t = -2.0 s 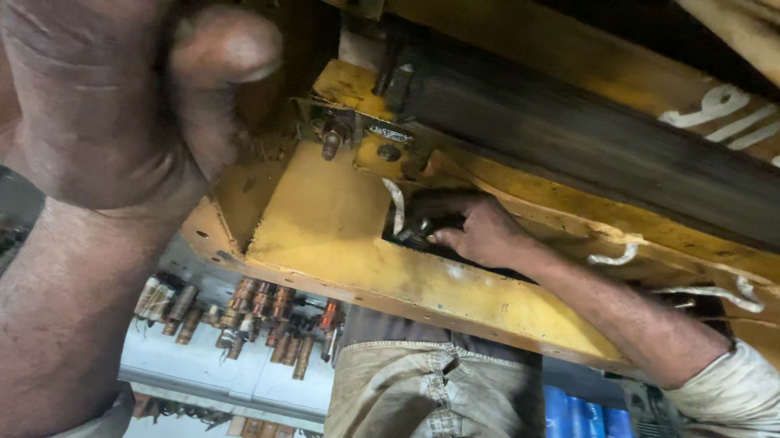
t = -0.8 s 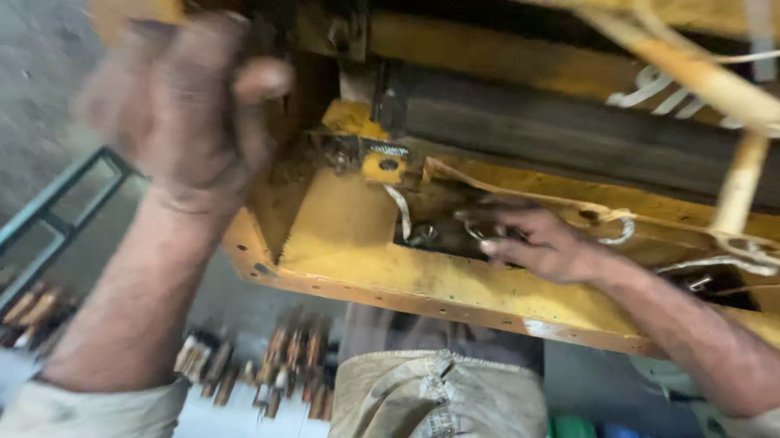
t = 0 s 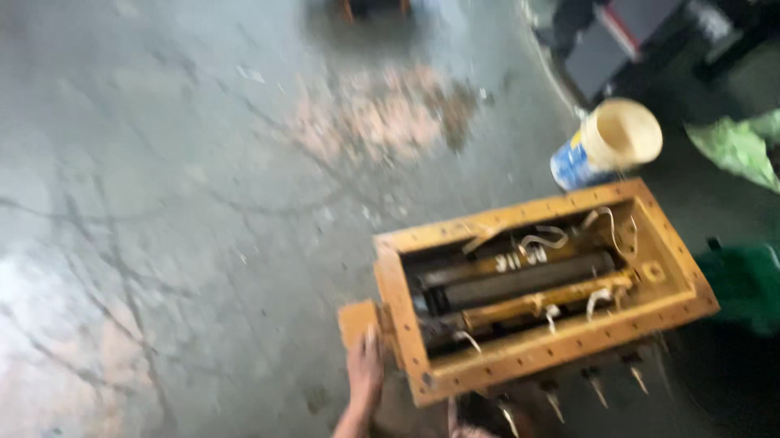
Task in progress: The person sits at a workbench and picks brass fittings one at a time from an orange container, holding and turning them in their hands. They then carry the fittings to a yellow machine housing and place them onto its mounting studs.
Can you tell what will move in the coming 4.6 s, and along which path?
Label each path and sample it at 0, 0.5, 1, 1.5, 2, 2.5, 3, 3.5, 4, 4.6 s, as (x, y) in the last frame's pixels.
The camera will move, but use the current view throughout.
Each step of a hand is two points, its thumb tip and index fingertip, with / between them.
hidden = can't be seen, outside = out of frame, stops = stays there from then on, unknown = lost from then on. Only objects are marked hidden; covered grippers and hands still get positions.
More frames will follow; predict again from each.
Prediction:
small brass fittings: (492, 383) (381, 336) hidden hidden hidden outside outside outside outside hidden
left hand: (373, 305)/(380, 311) (275, 327)/(294, 335) (271, 189)/(286, 203) (251, 189)/(256, 202) (290, 13)/(304, 30) outside outside outside outside outside
right hand: (461, 372)/(452, 383) (376, 304)/(369, 304) (344, 178)/(340, 172) (319, 274)/(316, 277) (352, 103)/(356, 115) (443, 14)/(441, 28) outside outside outside outside

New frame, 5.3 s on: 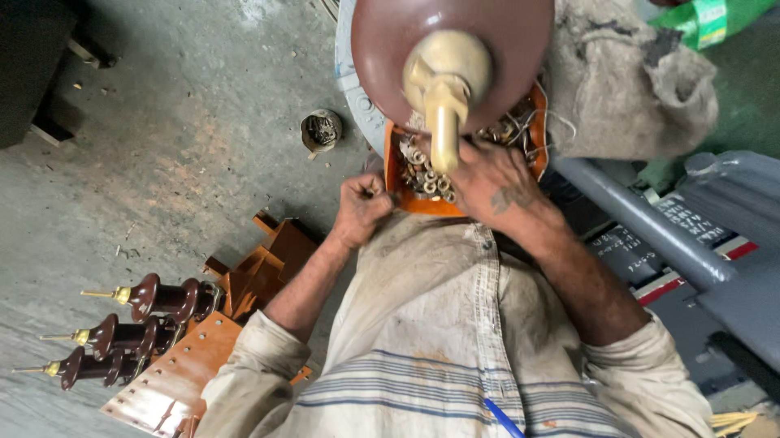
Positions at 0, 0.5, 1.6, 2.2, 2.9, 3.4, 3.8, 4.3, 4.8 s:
orange container of fittings: (463, 152) (455, 162) (472, 152) (478, 151) (480, 150) (477, 149) (479, 153) stops
left hand: (404, 187)/(378, 198) (420, 197)/(381, 197) (431, 197)/(388, 197) (425, 197)/(388, 195) (419, 192)/(391, 192) (417, 190)/(392, 193) stops
right hand: (455, 177)/(425, 146) (475, 181)/(447, 156) (469, 169)/(469, 155) (469, 175)/(464, 159) (469, 160)/(443, 132) (464, 156)/(434, 125) (474, 197)/(452, 175) (464, 194)/(438, 173) (449, 169)/(425, 135)

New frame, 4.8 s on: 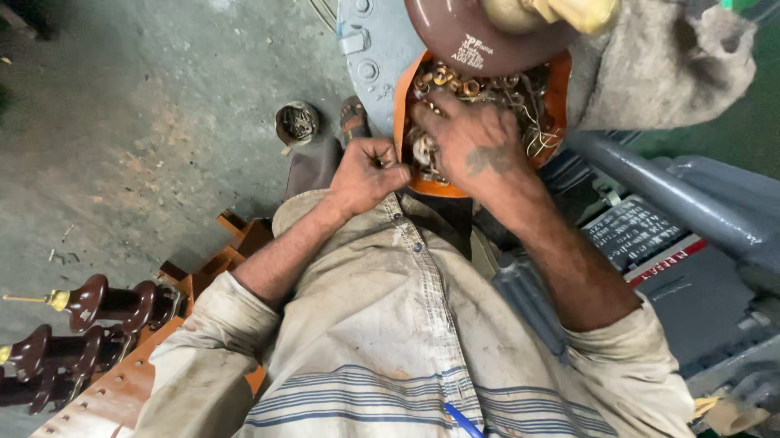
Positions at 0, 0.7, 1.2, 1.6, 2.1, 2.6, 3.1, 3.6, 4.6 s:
orange container of fittings: (480, 124) (479, 123) (480, 120) (478, 122) (472, 116) (470, 104) (462, 114) (469, 106) (464, 117)
piece of white string: (536, 129) (536, 129) (536, 129) (541, 145) (653, 68) outside hidden hidden hidden
left hand: (407, 171)/(384, 176) (412, 170)/(387, 175) (411, 170)/(390, 176) (406, 169)/(384, 174) (404, 161)/(383, 166) (403, 153)/(381, 158) (399, 161)/(378, 167) (404, 157)/(383, 165) (397, 168)/(377, 171)
right hand: (447, 140)/(423, 102) (498, 122)/(492, 66) (496, 188)/(474, 172) (551, 175)/(537, 140) (657, 125)/(660, 113) (667, 2)/outside (515, 114)/(535, 58) (432, 165)/(423, 124) (471, 106)/(479, 63)

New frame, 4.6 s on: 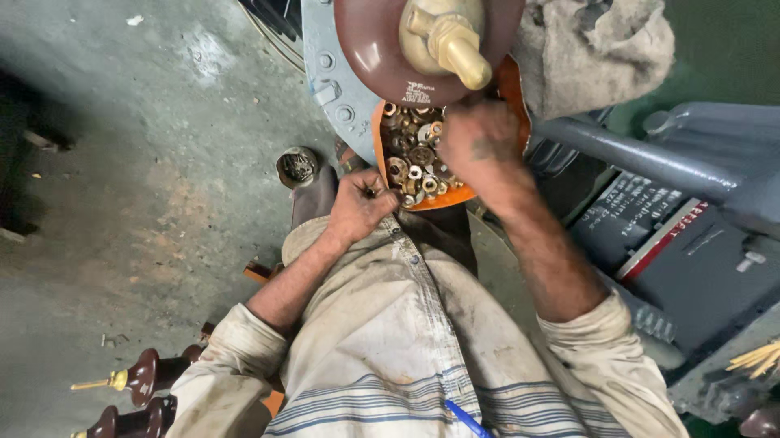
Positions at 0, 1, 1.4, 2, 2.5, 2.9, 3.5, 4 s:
left hand: (398, 196)/(380, 204) (404, 191)/(382, 202) (407, 193)/(379, 205) (401, 196)/(371, 209) (400, 194)/(371, 209) (402, 188)/(378, 202) (387, 192)/(372, 222) (405, 223)/(411, 250)
right hand: (450, 129)/(447, 92) (473, 104)/(470, 95) (508, 118)/(500, 123) (457, 114)/(450, 119) (540, 165)/(545, 161) (457, 161)/(466, 137) (515, 172)/(513, 149) (422, 249)/(420, 234)

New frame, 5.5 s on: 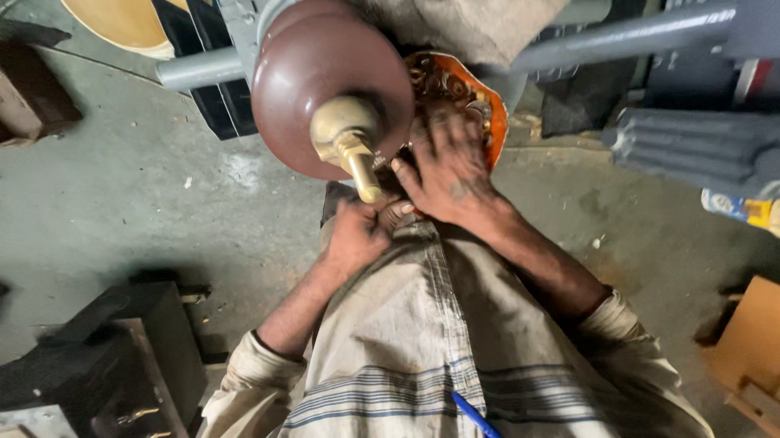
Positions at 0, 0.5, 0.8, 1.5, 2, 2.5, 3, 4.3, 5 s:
left hand: (409, 211)/(405, 209) (395, 210)/(396, 209) (415, 212)/(413, 205) (411, 217)/(414, 207) (405, 221)/(409, 211) (405, 218)/(400, 206) (405, 217)/(402, 207) (390, 212)/(408, 208) (417, 204)/(416, 196)
right hand: (404, 162)/(420, 118) (448, 145)/(448, 104) (430, 194)/(418, 154) (439, 193)/(438, 150) (418, 198)/(422, 157) (430, 154)/(431, 111) (427, 144)/(439, 98) (452, 126)/(448, 121) (450, 113)/(452, 107)

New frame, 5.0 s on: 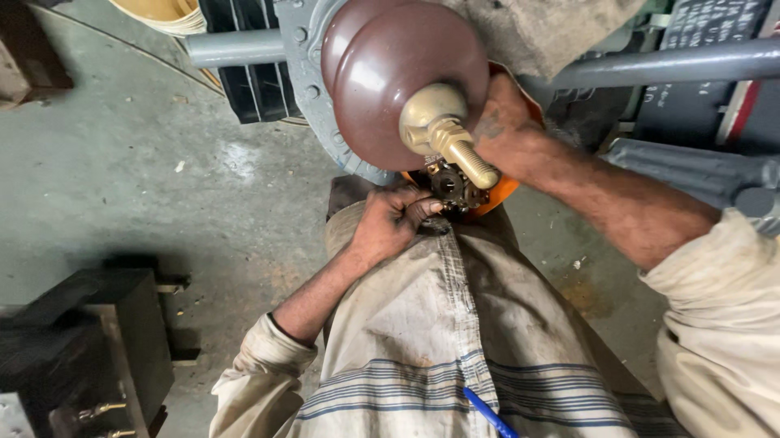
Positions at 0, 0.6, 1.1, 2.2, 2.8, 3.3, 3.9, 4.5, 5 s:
orange container of fittings: (473, 152) (473, 152) (473, 152) (473, 152) (473, 152) (473, 152) (453, 121) (462, 111) (462, 111)
flat silver washer: hidden (503, 142) (545, 120) (477, 102) hidden hidden hidden hidden hidden
left hand: (439, 206)/(437, 198) (440, 206)/(439, 198) (437, 210)/(435, 200) (435, 232)/(438, 231) (451, 215)/(456, 215) (406, 201)/(422, 199) (501, 153)/(497, 145) (405, 174)/(419, 180) (405, 171)/(417, 172)
right hand: (472, 123)/(475, 117) (513, 150)/(501, 133) (555, 126)/(551, 121) (475, 171)/(455, 153) (476, 196)/(450, 179) (473, 148)/(450, 142) (472, 81)/(437, 67) (445, 128)/(430, 118) (451, 167)/(435, 166)

